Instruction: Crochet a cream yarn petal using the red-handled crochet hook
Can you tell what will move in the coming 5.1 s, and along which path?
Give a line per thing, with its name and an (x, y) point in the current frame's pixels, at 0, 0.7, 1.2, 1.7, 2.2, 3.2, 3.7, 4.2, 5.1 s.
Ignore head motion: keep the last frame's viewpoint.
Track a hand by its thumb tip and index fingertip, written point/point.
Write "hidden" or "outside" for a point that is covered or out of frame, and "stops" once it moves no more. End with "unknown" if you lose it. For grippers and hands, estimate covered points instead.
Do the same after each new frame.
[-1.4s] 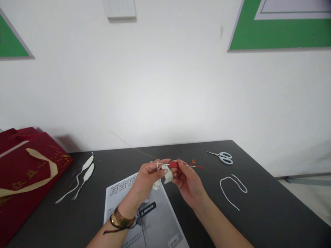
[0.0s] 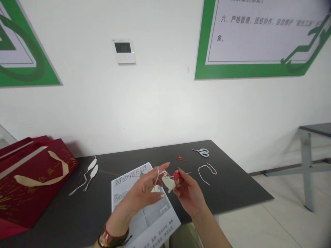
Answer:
red-handled crochet hook: (177, 176) (175, 176) (173, 178) (175, 178) (176, 181) (180, 183) (179, 184) (189, 186) (201, 193)
cream crochet petal on wire: (169, 183) (166, 186) (163, 180) (169, 184) (172, 187) (175, 190) (178, 196) (177, 202) (174, 197)
left hand: (165, 195)/(167, 164) (164, 182)/(157, 161) (165, 177)/(158, 161) (169, 176)/(163, 162) (165, 176)/(164, 163) (171, 182)/(165, 159) (174, 188)/(167, 164) (172, 191)/(166, 165) (169, 186)/(163, 163)
right hand: (180, 170)/(177, 173) (179, 173)/(176, 173) (177, 179)/(175, 175) (172, 181)/(174, 176) (174, 183)/(176, 179) (176, 184)/(176, 182) (184, 181)/(180, 181) (193, 181)/(188, 185) (202, 193)/(194, 192)

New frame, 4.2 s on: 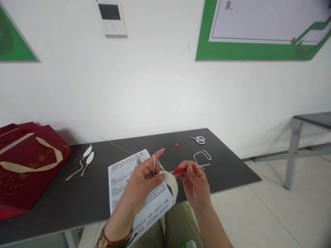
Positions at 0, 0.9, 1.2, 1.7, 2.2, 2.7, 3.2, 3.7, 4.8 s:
red-handled crochet hook: (185, 169) (196, 176) (190, 179) (171, 167) (166, 150) (161, 151) (169, 142) (170, 141) (167, 143)
cream crochet petal on wire: (172, 184) (170, 180) (166, 175) (156, 159) (158, 146) (156, 144) (157, 150) (157, 154) (159, 151)
left hand: (168, 174)/(162, 150) (165, 170)/(159, 148) (162, 167)/(155, 147) (153, 156)/(147, 141) (154, 145)/(148, 135) (154, 144)/(149, 135) (155, 147)/(151, 135) (155, 151)/(153, 151) (156, 149)/(153, 150)
right hand: (189, 165)/(184, 168) (197, 175)/(190, 174) (187, 180)/(181, 176) (167, 167)/(162, 163) (163, 151)/(159, 147) (162, 155)/(156, 150) (165, 142)/(162, 143) (169, 139)/(167, 144) (169, 138)/(167, 142)

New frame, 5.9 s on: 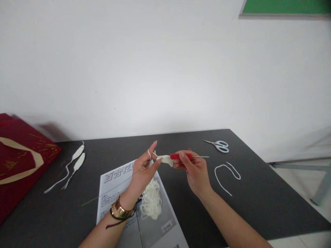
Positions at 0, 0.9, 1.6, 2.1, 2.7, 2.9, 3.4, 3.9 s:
red-handled crochet hook: (181, 156) (184, 160) (186, 163) (183, 160) (176, 156) (176, 156) (180, 157) (187, 161)
cream crochet petal on wire: (167, 161) (163, 169) (155, 187) (161, 186) (166, 165) (166, 168) (167, 173) (167, 173)
left hand: (161, 160)/(155, 143) (155, 162)/(155, 143) (152, 175)/(160, 156) (159, 179)/(165, 165) (162, 161)/(163, 153) (164, 163)/(161, 148) stops
right hand: (181, 153)/(177, 154) (182, 160)/(180, 157) (187, 163)/(183, 163) (185, 152)/(182, 157) (180, 151)/(176, 153) (180, 151)/(176, 153) (184, 152)/(181, 155) (187, 159)/(183, 160)

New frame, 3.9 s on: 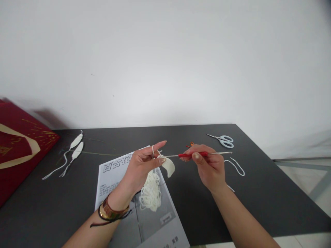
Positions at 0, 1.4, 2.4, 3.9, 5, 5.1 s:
red-handled crochet hook: (192, 155) (177, 168) (192, 163) (200, 162) (181, 151) (183, 151)
cream crochet petal on wire: (169, 166) (167, 154) (167, 161) (160, 193) (169, 157) (169, 158)
left hand: (165, 158)/(164, 142) (161, 152)/(154, 136) (164, 156)/(159, 135) (164, 183)/(171, 157) (165, 159)/(160, 140) (166, 159)/(160, 139)
right hand: (193, 153)/(188, 154) (177, 171)/(170, 167) (189, 165)/(183, 161) (201, 160)/(195, 163) (187, 145)/(182, 148) (187, 145)/(182, 148)

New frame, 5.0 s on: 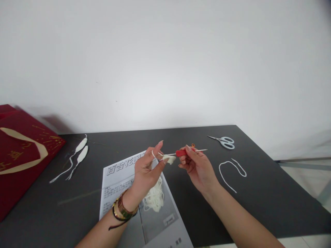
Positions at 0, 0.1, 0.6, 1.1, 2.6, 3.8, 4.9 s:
red-handled crochet hook: (182, 153) (183, 153) (177, 168) (190, 159) (178, 153) (179, 152) (153, 130)
cream crochet petal on wire: (170, 159) (170, 159) (168, 157) (164, 169) (167, 165) (167, 163) (144, 146)
bundle of cream yarn: (155, 195) (155, 195) (155, 195) (155, 195) (155, 195) (155, 195) (146, 184)
left hand: (166, 161)/(161, 143) (167, 161)/(161, 142) (163, 157)/(159, 139) (158, 163)/(159, 142) (168, 162)/(169, 148) (169, 155)/(166, 143) (141, 135)/(139, 125)
right hand: (187, 147)/(182, 150) (187, 147)/(183, 150) (178, 175)/(172, 168) (191, 159)/(186, 156) (183, 148)/(178, 151) (183, 148)/(181, 148) (145, 208)/(140, 187)

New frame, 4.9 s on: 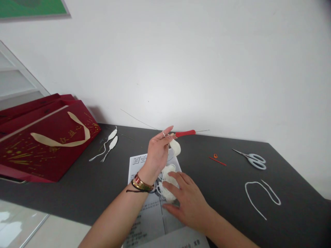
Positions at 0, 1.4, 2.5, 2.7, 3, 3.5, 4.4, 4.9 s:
red-handled crochet hook: (185, 133) (202, 156) (201, 155) (202, 155) (202, 155) (201, 156) (197, 148) (194, 145)
cream crochet petal on wire: (175, 147) (190, 164) (188, 163) (188, 164) (188, 164) (189, 164) (189, 158) (187, 156)
bundle of cream yarn: (170, 183) (217, 151) stops
printed pattern sheet: (159, 206) (180, 196) stops
left hand: (174, 136)/(173, 127) (197, 155)/(199, 147) (191, 155)/(192, 145) (190, 153)/(193, 146) (190, 154)/(193, 146) (189, 155)/(192, 147) (187, 149)/(187, 141) (185, 146)/(183, 137)
right hand: (167, 205)/(164, 184) (204, 150)/(200, 145) (200, 153)/(197, 152) (200, 153)/(197, 152) (200, 154)/(197, 150) (200, 153)/(196, 152) (188, 162)/(186, 159) (186, 165)/(189, 170)

